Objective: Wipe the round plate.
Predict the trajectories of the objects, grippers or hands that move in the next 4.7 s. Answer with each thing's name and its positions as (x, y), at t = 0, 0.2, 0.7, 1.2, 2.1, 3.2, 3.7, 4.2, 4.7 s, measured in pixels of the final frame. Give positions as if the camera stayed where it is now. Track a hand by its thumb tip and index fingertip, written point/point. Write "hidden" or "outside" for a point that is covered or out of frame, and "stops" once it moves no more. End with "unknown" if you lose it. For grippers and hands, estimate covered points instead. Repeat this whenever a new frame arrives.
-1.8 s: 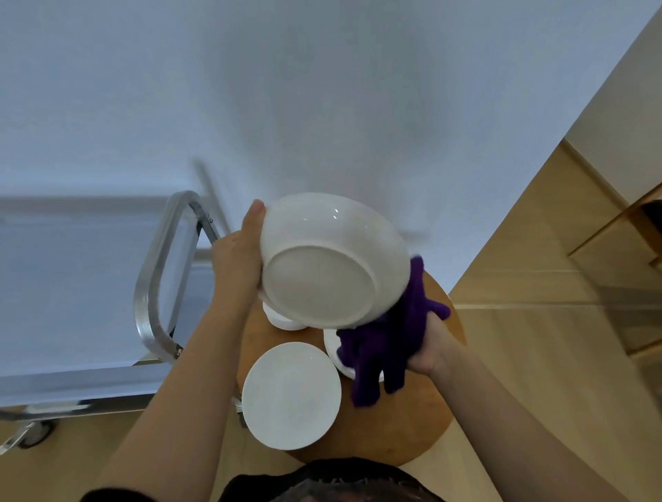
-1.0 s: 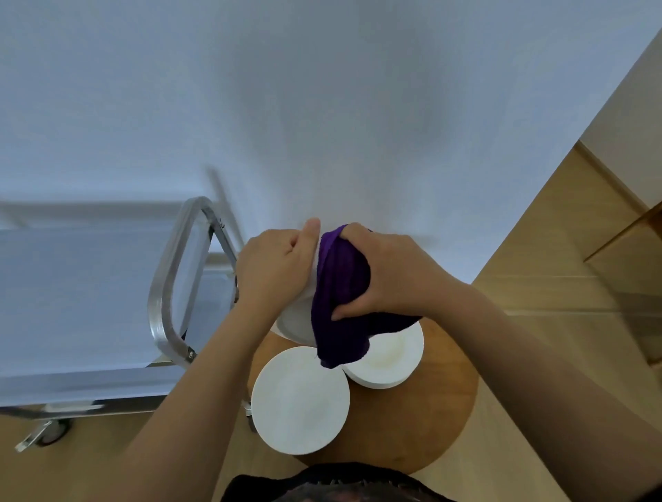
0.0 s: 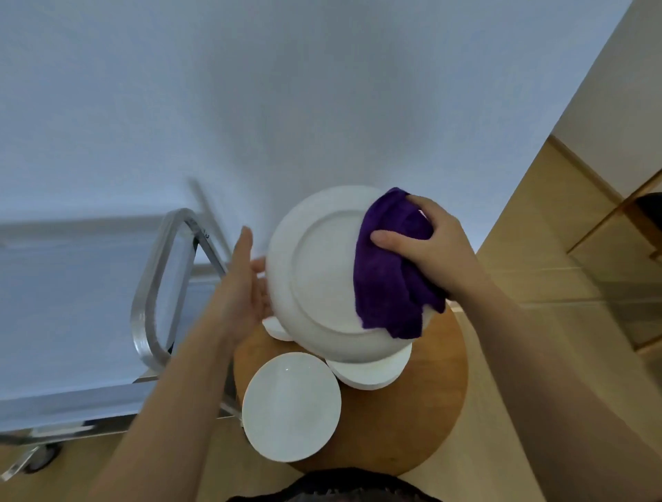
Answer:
purple cloth: (393, 269) (375, 300) (387, 267) (386, 291) (408, 264) (395, 356) (396, 405) (366, 457) (353, 460)
round white plate: (350, 274) (345, 316) (346, 264) (342, 300) (344, 291) (313, 274) (341, 336) (305, 390) (291, 404)
left hand: (257, 225)/(297, 260) (331, 217)/(318, 262) (268, 220)/(294, 244) (291, 245)/(304, 263) (312, 261)/(312, 272) (305, 262)/(276, 281) (352, 374)/(322, 360) (255, 407)/(260, 400) (248, 421)/(249, 424)
right hand: (372, 235)/(389, 196) (328, 283)/(323, 223) (376, 239)/(404, 198) (365, 257)/(373, 228) (360, 254)/(368, 222) (405, 286)/(394, 310) (388, 351)/(373, 340) (345, 416)/(337, 407) (327, 424)/(336, 429)

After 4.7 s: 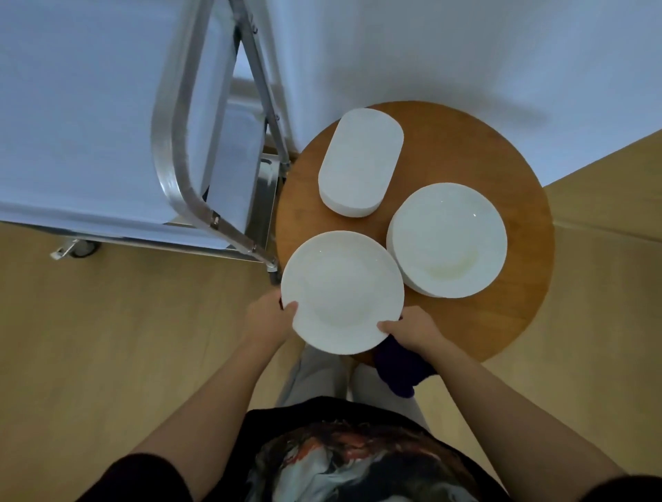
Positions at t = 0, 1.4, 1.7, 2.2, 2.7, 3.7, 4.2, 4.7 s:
purple cloth: (401, 365) (490, 259) (479, 249) (446, 248) (462, 219) (529, 230) (623, 338) (555, 232)
round white plate: (449, 239) (449, 239) (456, 232) (466, 238) (518, 262) (561, 181) (637, 252) (646, 249)
left hand: (294, 298)/(293, 298) (394, 241)/(391, 249) (407, 223)/(396, 232) (402, 219)/(417, 232) (420, 187)/(454, 217) (444, 86)/(451, 138) (534, 72)/(530, 161) (514, 122)/(511, 146)
right hand: (379, 322)/(388, 331) (511, 219)/(518, 217) (488, 219)/(503, 204) (435, 272)/(421, 249) (457, 275)/(427, 251) (559, 182)/(560, 155) (582, 400)/(527, 328) (496, 220)/(514, 123)

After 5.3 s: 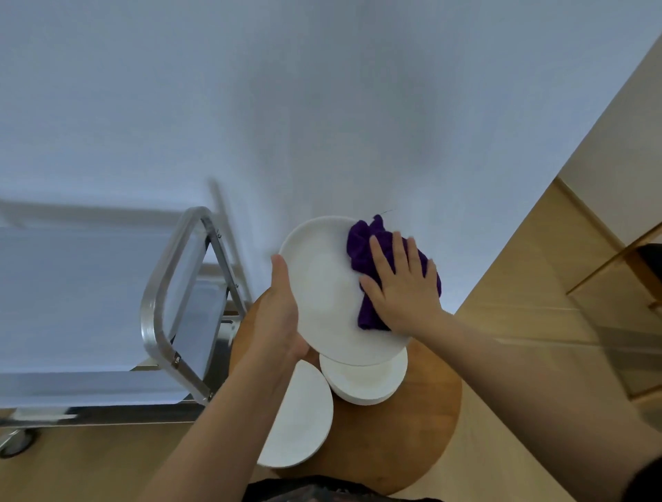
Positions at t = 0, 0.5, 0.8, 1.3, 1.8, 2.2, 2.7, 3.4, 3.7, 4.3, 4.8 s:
purple cloth: (385, 269) (331, 301) (422, 272) (443, 247) (342, 252) (396, 216) (399, 235) (403, 221) (385, 241) (348, 197) (369, 297)
round white plate: (350, 291) (360, 277) (359, 254) (307, 266) (312, 289) (331, 241) (338, 172) (347, 167) (332, 174) (342, 222) (320, 232)
left hand: (280, 255)/(310, 272) (303, 236)/(327, 264) (265, 246)/(279, 266) (268, 207)/(250, 249) (323, 219)/(299, 242) (285, 183)/(266, 228) (245, 176)/(275, 180) (285, 153)/(298, 168) (270, 161)/(280, 178) (306, 197)/(309, 220) (301, 210)/(287, 232)
right hand: (364, 271)/(376, 233) (330, 321)/(323, 280) (388, 265)/(390, 236) (416, 247)/(430, 227) (340, 304)/(318, 187) (358, 235)/(387, 166) (372, 218)/(389, 204) (373, 216)/(432, 178) (358, 227)/(423, 200) (306, 247)/(325, 188) (362, 319)/(349, 277)

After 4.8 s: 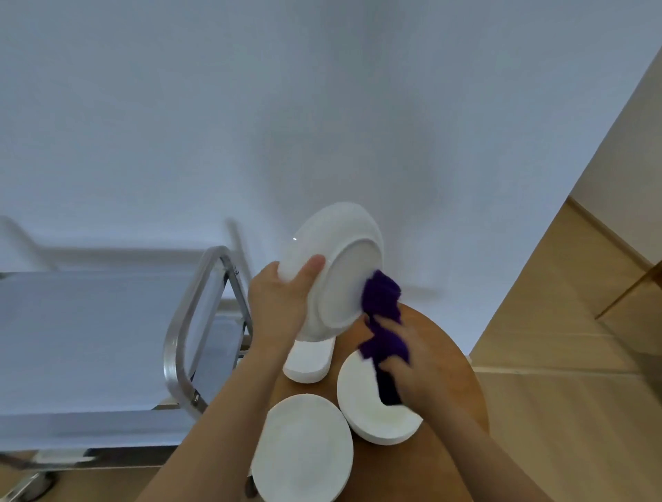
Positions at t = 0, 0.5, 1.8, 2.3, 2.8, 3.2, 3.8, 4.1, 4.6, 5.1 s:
purple cloth: (383, 331) (346, 274) (394, 390) (350, 440) (359, 442) (361, 426) (399, 393) (403, 397) (412, 399) (420, 375)
round white plate: (332, 271) (335, 338) (321, 401) (291, 460) (300, 452) stops
round white plate: (373, 396) (373, 396) (373, 396) (373, 396) (373, 396) (373, 396) (373, 396) (369, 319) (390, 309) (413, 251)
left hand: (314, 250)/(302, 271) (353, 295)/(339, 301) (269, 404)/(272, 403) (244, 477)/(248, 470) (257, 469)/(262, 466) (253, 463)/(251, 476) (349, 398)/(337, 401) (343, 396)/(340, 399) (342, 366)/(350, 379) (352, 342)/(365, 349)
right hand: (377, 353)/(362, 312) (339, 277)/(329, 247) (369, 400)/(371, 381) (336, 454)/(344, 430) (349, 445)/(357, 426) (352, 431)/(364, 410) (387, 396)/(399, 380) (396, 410)/(404, 388) (405, 394)/(406, 396) (399, 368)/(431, 356)

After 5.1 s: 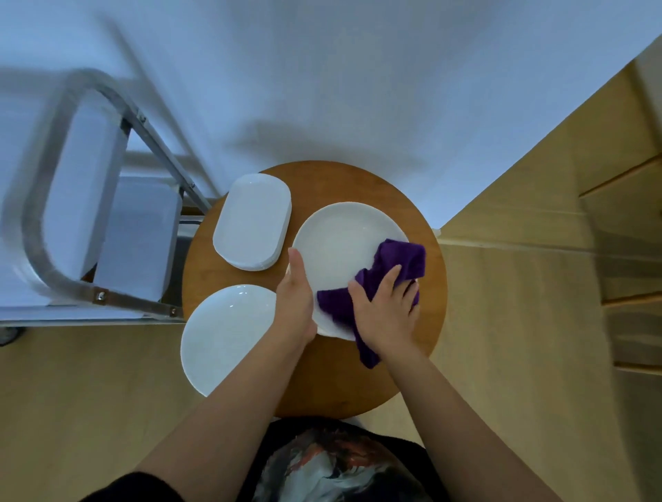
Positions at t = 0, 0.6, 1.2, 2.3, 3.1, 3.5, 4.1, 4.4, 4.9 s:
purple cloth: (381, 285) (297, 264) (329, 319) (350, 251) (302, 348) (323, 382) (263, 191) (303, 309) (354, 297)
round white plate: (350, 269) (324, 302) (255, 294) (256, 314) (172, 359) (231, 290) (200, 345) (136, 464) (159, 377)
left hand: (295, 244)/(314, 251) (218, 215)/(270, 220) (142, 186)/(217, 216) (126, 192)/(209, 226) (47, 93)/(222, 160) (181, 176)/(201, 196) (211, 119)/(198, 192) (185, 142)/(162, 243) (74, 101)/(65, 194)
right hand: (356, 277)/(399, 261) (259, 263)/(252, 205) (330, 340)/(294, 303) (331, 218)/(365, 150) (276, 340)/(270, 320) (335, 304)/(331, 260) (222, 228)/(275, 36) (245, 324)/(235, 164) (293, 234)/outside

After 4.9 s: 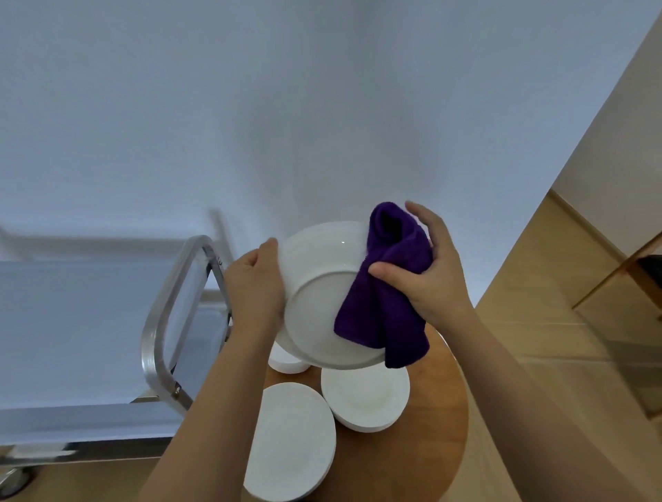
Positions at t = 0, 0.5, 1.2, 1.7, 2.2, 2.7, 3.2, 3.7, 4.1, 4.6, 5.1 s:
purple cloth: (388, 290) (418, 269) (377, 279) (403, 308) (399, 275) (336, 348) (396, 325) (427, 305) (403, 288) (311, 284) (329, 388)
round white plate: (341, 295) (360, 253) (347, 239) (352, 291) (348, 286) (307, 285) (354, 302) (348, 312) (336, 312) (351, 320) (310, 343)
left hand: (271, 242)/(265, 274) (264, 229)/(293, 253) (275, 253)/(301, 261) (285, 238)/(300, 259) (314, 253)/(315, 279) (270, 245)/(278, 269) (379, 323)/(330, 330) (282, 294)/(293, 294) (274, 279)/(292, 284) (283, 286)/(306, 290) (247, 310)/(266, 315)
right hand: (368, 266)/(396, 205) (420, 221)/(427, 211) (389, 238)/(396, 237) (409, 261)/(405, 254) (381, 249)/(404, 227) (335, 347)/(323, 339) (413, 259)/(377, 284) (403, 321)/(405, 321) (416, 261)/(408, 257) (293, 312)/(290, 302) (338, 383)/(348, 393)

